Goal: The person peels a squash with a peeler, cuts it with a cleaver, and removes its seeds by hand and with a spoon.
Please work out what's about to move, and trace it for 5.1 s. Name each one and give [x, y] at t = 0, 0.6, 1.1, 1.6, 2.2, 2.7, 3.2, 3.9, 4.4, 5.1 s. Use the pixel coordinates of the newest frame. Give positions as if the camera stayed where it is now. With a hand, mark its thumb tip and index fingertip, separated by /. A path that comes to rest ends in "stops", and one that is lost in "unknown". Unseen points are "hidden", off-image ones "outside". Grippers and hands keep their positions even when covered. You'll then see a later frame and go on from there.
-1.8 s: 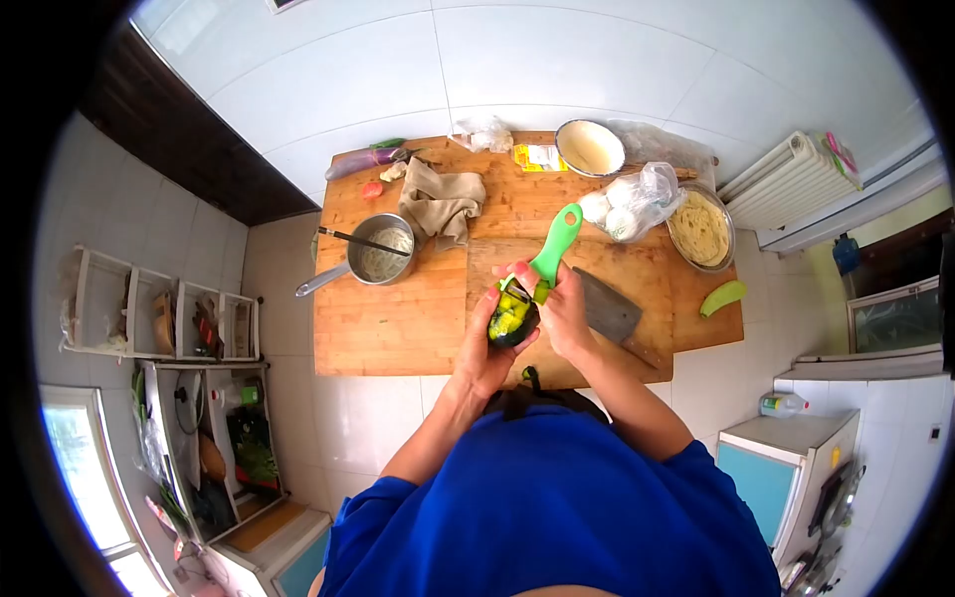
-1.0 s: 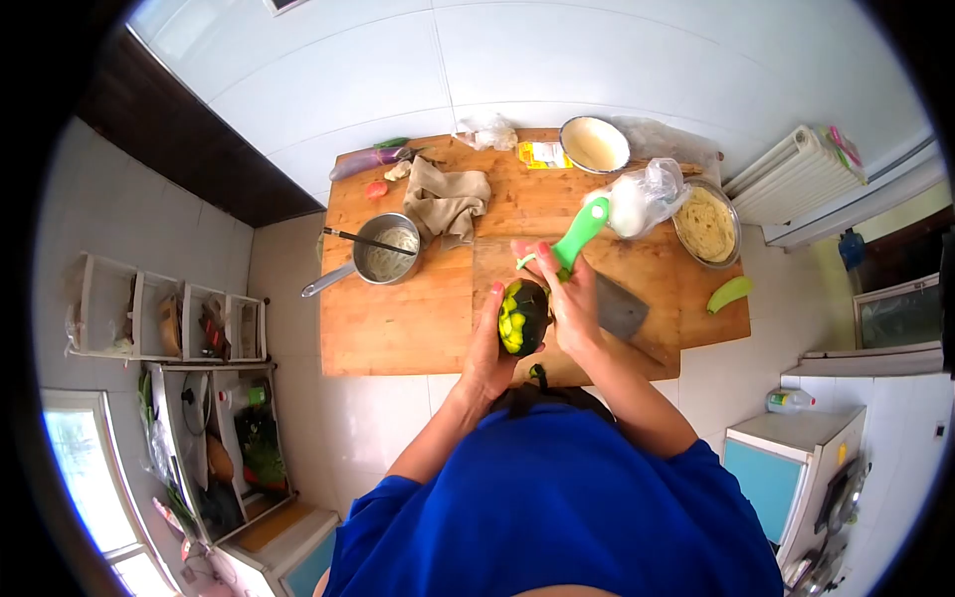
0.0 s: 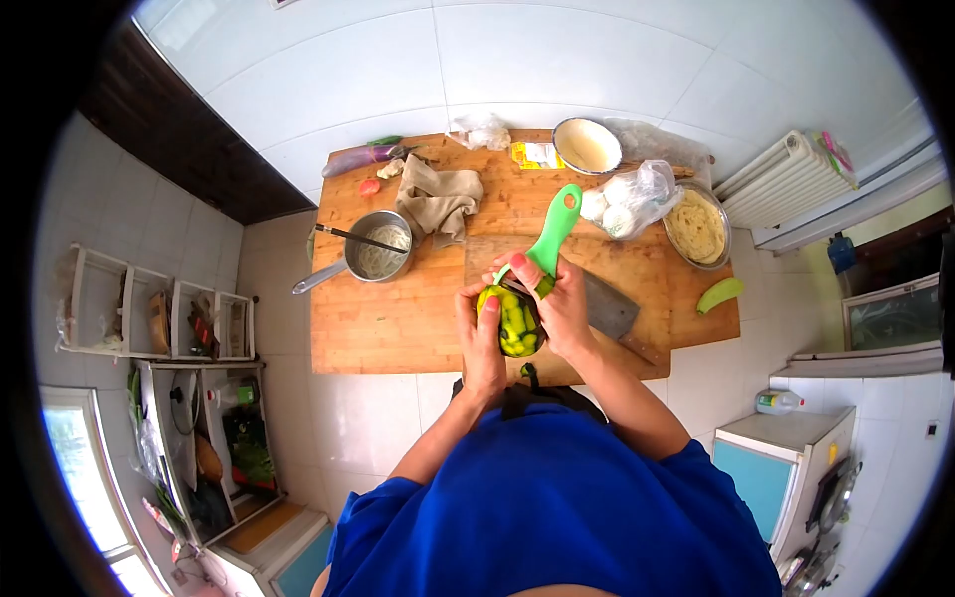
small dark green squash: [512, 319] [511, 307] [504, 294] [512, 295] [506, 305] [518, 313] [521, 310] [515, 311] [509, 313] [507, 301]
green peeler: [548, 240] [575, 240] [532, 240] [545, 223] [533, 255] [550, 232] [553, 243] [556, 246] [544, 242] [563, 240]
left hand: [486, 297]/[488, 284] [504, 295]/[489, 265] [533, 318]/[500, 259] [535, 320]/[507, 261] [467, 278]/[509, 264] [484, 287]/[524, 278] [487, 283]/[524, 273] [478, 293]/[508, 275] [527, 318]/[502, 272] [517, 309]/[502, 263]
right hand: [518, 257]/[503, 264] [549, 232]/[534, 240] [505, 268]/[494, 265] [523, 222]/[514, 231] [497, 283]/[492, 273] [520, 247]/[503, 248] [524, 258]/[507, 262] [526, 251]/[511, 257] [513, 264]/[499, 266] [529, 243]/[518, 236]

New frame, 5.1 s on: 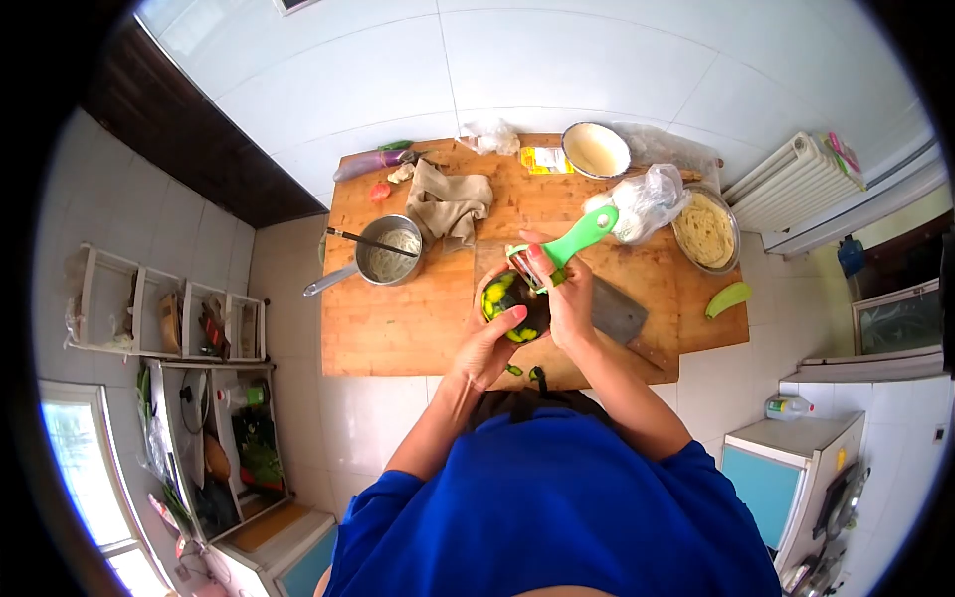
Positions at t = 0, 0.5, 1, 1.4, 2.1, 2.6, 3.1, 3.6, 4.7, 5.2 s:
small dark green squash: [513, 304] [507, 296] [520, 316] [516, 311] [520, 317] [526, 310] [530, 310] [533, 311] [549, 321] [544, 313]
green peeler: [569, 243] [567, 264] [573, 245] [569, 269] [580, 253] [575, 245] [572, 246] [565, 240] [564, 245] [587, 242]
left hand: [524, 312]/[509, 267] [483, 282]/[507, 268] [488, 300]/[512, 278] [488, 297]/[519, 283] [489, 297]/[524, 287] [494, 284]/[522, 277] [548, 327]/[515, 275] [549, 333]/[520, 275] [557, 347]/[545, 281] [558, 346]/[535, 282]
right hand: [534, 247]/[524, 240] [526, 273]/[520, 264] [543, 257]/[534, 257] [531, 293]/[519, 288] [548, 275]/[529, 274] [546, 262]/[531, 268] [547, 272]/[536, 267] [547, 268]/[530, 267] [546, 278]/[532, 280] [565, 242]/[552, 248]

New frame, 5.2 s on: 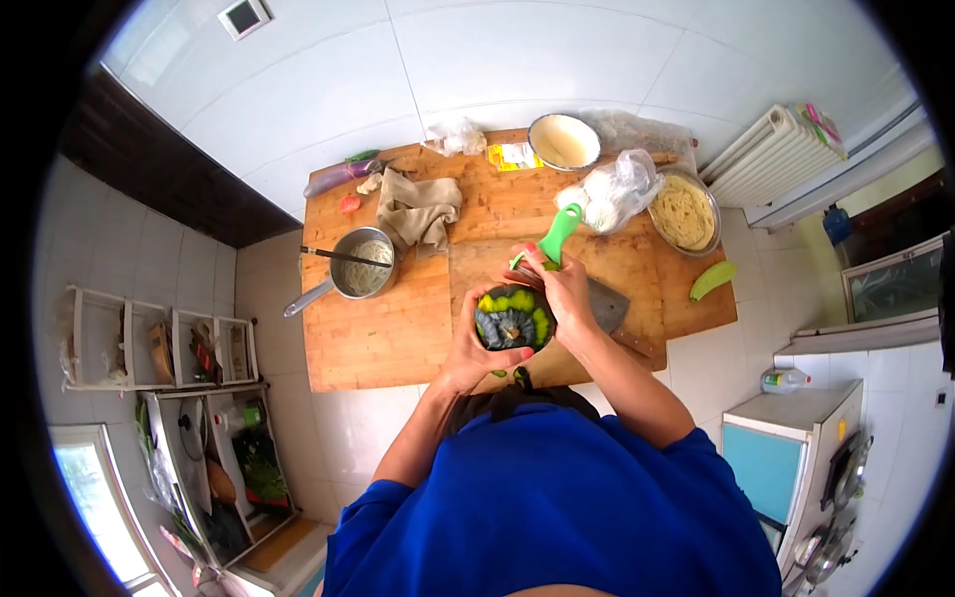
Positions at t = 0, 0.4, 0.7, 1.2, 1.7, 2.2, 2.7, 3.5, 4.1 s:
small dark green squash: [513, 319] [500, 298] [504, 303] [506, 314] [506, 321] [501, 303] [503, 313] [472, 285] [493, 300]
green peeler: [552, 242] [550, 252] [552, 242] [537, 234] [525, 243] [553, 242] [541, 238] [555, 239] [547, 243]
left hand: [530, 352]/[502, 288] [491, 293]/[505, 278] [496, 302]/[505, 284] [501, 323]/[502, 285] [498, 332]/[508, 296] [499, 305]/[486, 274] [502, 329]/[485, 279] [469, 286]/[454, 268] [472, 283]/[501, 283]
right hand: [529, 245]/[517, 251] [519, 268]/[509, 263] [521, 264]/[510, 260] [517, 257]/[503, 262] [508, 265]/[496, 277] [521, 256]/[512, 252] [514, 251]/[502, 249] [511, 254]/[516, 243] [497, 265]/[494, 260]

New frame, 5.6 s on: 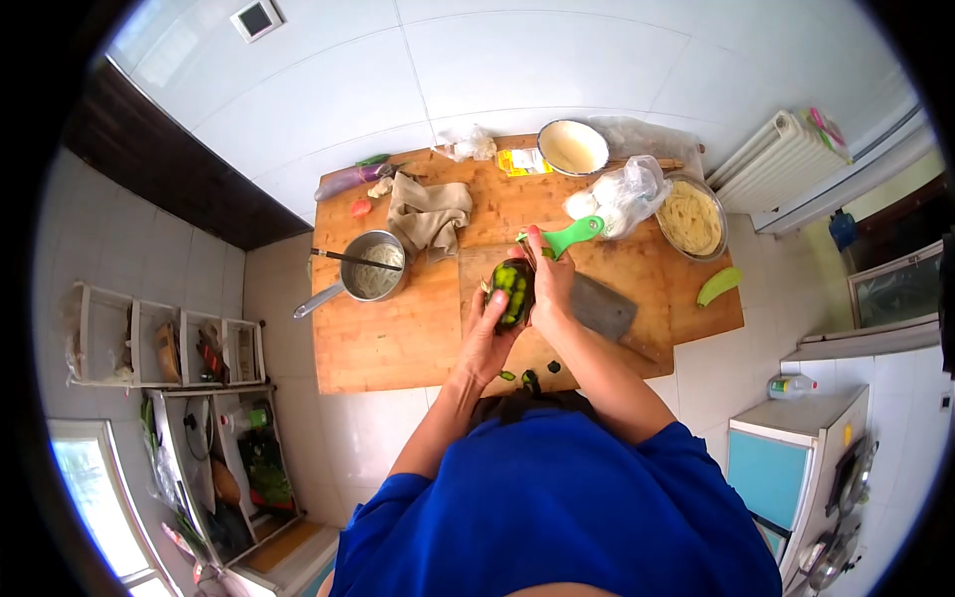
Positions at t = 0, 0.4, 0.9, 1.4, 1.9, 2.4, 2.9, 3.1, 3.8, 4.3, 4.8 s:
small dark green squash: [510, 293] [500, 300] [509, 309] [498, 301] [503, 300] [497, 296] [508, 299] [514, 304] [495, 293] [490, 289] [495, 296]
green peeler: [564, 237] [535, 241] [555, 236] [552, 235] [559, 231] [543, 252] [549, 241] [553, 238] [558, 243] [557, 238] [571, 239]
left hand: [490, 289]/[497, 275] [501, 305]/[492, 269] [521, 345]/[500, 275] [520, 320]/[497, 277] [527, 339]/[495, 265] [521, 325]/[484, 265] [532, 336]/[494, 265] [533, 340]/[501, 267] [464, 283]/[498, 262] [448, 273]/[506, 264] [454, 284]/[508, 268]
right hand: [531, 227]/[526, 232] [500, 265]/[491, 263] [522, 236]/[516, 240] [529, 231]/[516, 235] [526, 241]/[515, 245] [506, 273]/[499, 267] [517, 264]/[508, 264] [521, 261]/[512, 260] [519, 259]/[513, 258] [517, 258]/[506, 256] [535, 245]/[522, 241]

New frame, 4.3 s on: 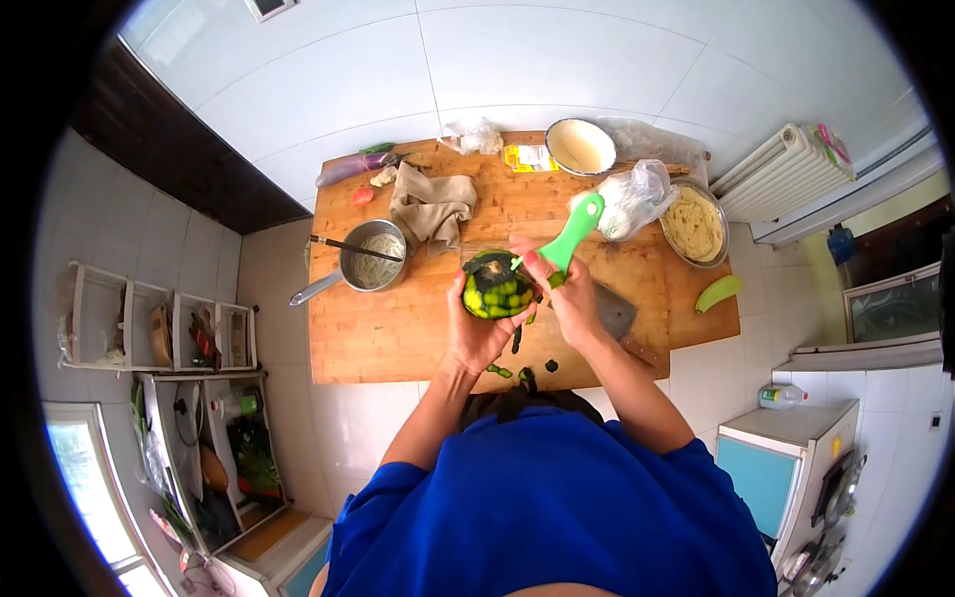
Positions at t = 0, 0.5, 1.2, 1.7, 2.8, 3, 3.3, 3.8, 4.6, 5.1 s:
small dark green squash: [497, 285] [502, 292] [499, 304] [508, 299] [498, 290] [500, 299] [507, 315] [502, 291] [508, 309] [529, 334]
left hand: [455, 267]/[514, 261] [461, 278]/[515, 265] [464, 288]/[504, 272] [481, 282]/[509, 273] [468, 282]/[504, 273] [467, 285]/[506, 275] [464, 307]/[519, 291] [510, 311]/[485, 263] [518, 330]/[501, 274] [531, 371]/[525, 292]
right hand: [528, 256]/[515, 252] [546, 243]/[533, 239] [523, 266]/[510, 262] [526, 261]/[519, 258] [547, 239]/[536, 236] [517, 265]/[505, 260] [537, 251]/[520, 250] [550, 240]/[541, 237] [527, 282]/[520, 278] [528, 283]/[518, 280]

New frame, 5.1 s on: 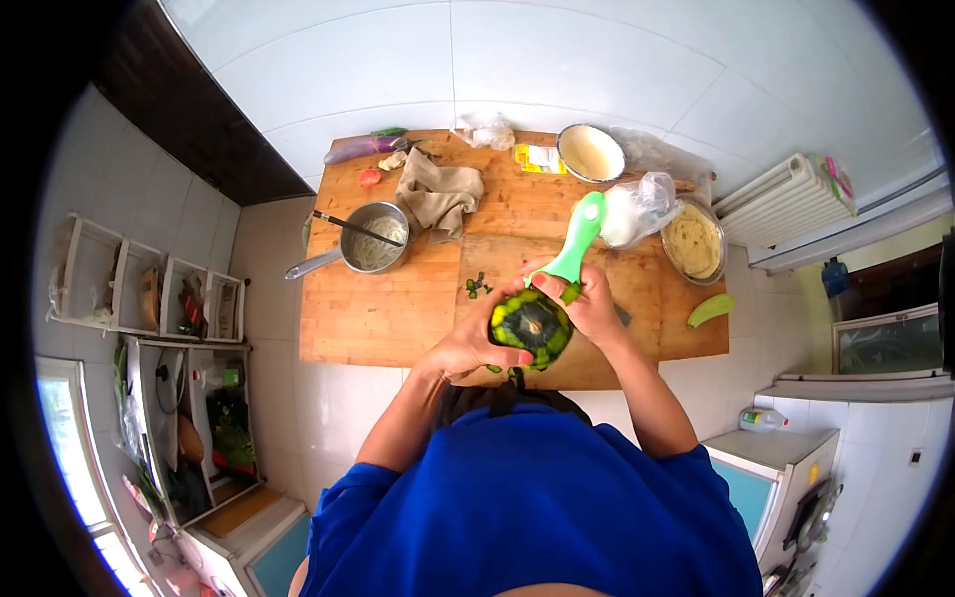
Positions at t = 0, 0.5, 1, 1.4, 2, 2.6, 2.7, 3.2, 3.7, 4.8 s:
small dark green squash: [530, 327] [524, 313] [513, 302] [516, 302] [522, 318] [516, 291] [522, 292] [527, 288] [490, 299] [601, 275]
green peeler: [575, 245] [558, 247] [575, 247] [576, 233] [514, 255] [569, 245] [571, 248] [581, 243] [599, 281] [640, 275]
cleaver with wooden handle: [622, 315] [622, 315] [622, 315] [622, 315] [622, 315] [622, 315] [622, 315] [622, 315] [622, 315] [624, 279]
left hand: [529, 364]/[529, 285] [537, 343]/[521, 270] [529, 327]/[516, 270] [526, 330]/[509, 270] [535, 340]/[523, 277] [526, 318]/[507, 258] [523, 316]/[524, 265] [545, 320]/[507, 249] [493, 287]/[486, 288] [575, 270]/[568, 255]
right hand: [536, 275]/[525, 272] [523, 280]/[513, 275] [540, 252]/[532, 252] [550, 245]/[550, 243] [497, 295]/[490, 293] [554, 243]/[538, 246] [559, 243]/[538, 246] [574, 240]/[553, 241] [605, 301]/[606, 297] [583, 386]/[599, 377]

